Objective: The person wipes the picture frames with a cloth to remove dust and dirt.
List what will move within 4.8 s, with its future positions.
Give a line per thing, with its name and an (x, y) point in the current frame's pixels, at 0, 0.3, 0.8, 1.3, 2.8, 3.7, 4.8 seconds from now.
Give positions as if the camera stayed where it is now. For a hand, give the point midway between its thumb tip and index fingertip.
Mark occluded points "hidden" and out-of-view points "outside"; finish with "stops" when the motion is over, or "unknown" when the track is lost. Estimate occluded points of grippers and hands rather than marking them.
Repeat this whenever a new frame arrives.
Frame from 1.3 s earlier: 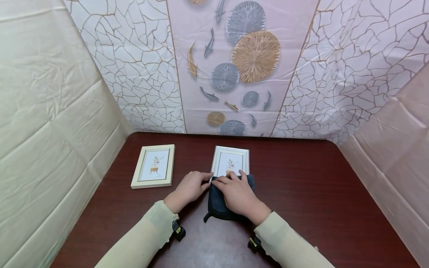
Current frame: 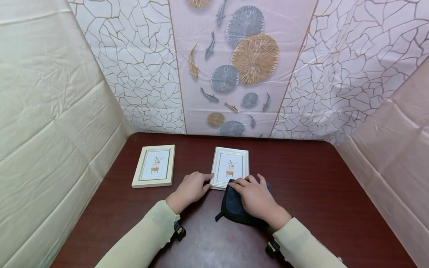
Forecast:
dark blue cleaning cloth: (245, 203) (246, 203) (244, 204) (238, 214) (229, 216) (217, 216) (209, 203)
left hand: (218, 180) (218, 180) (217, 179) (220, 181) (254, 210) (234, 201) (225, 185)
right hand: (238, 187) (241, 188) (246, 201) (238, 213) (252, 177) stops

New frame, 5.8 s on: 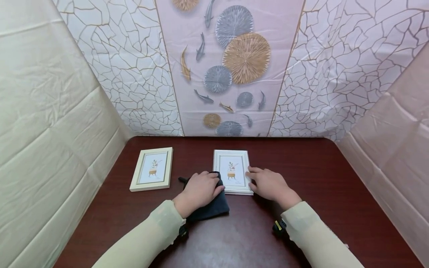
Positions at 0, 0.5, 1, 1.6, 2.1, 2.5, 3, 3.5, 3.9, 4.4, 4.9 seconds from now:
dark blue cleaning cloth: (206, 197) (206, 186) (207, 177) (208, 169) (208, 169) (208, 173) (207, 182) (207, 188) (208, 195) (207, 201) (206, 204)
left hand: (226, 183) (226, 174) (226, 167) (226, 160) (225, 159) (226, 162) (226, 170) (226, 175) (226, 180) (226, 186) (226, 192)

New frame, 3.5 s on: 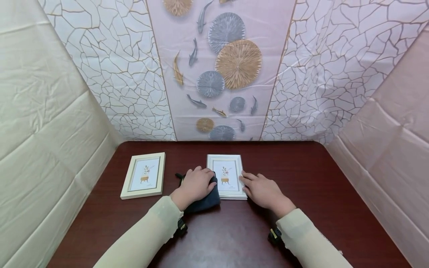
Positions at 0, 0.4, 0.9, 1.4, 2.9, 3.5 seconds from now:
dark blue cleaning cloth: (200, 193) (201, 200) (201, 206) (200, 209) (212, 215) (223, 222)
left hand: (220, 179) (220, 185) (220, 190) (220, 197) (237, 206) (249, 215)

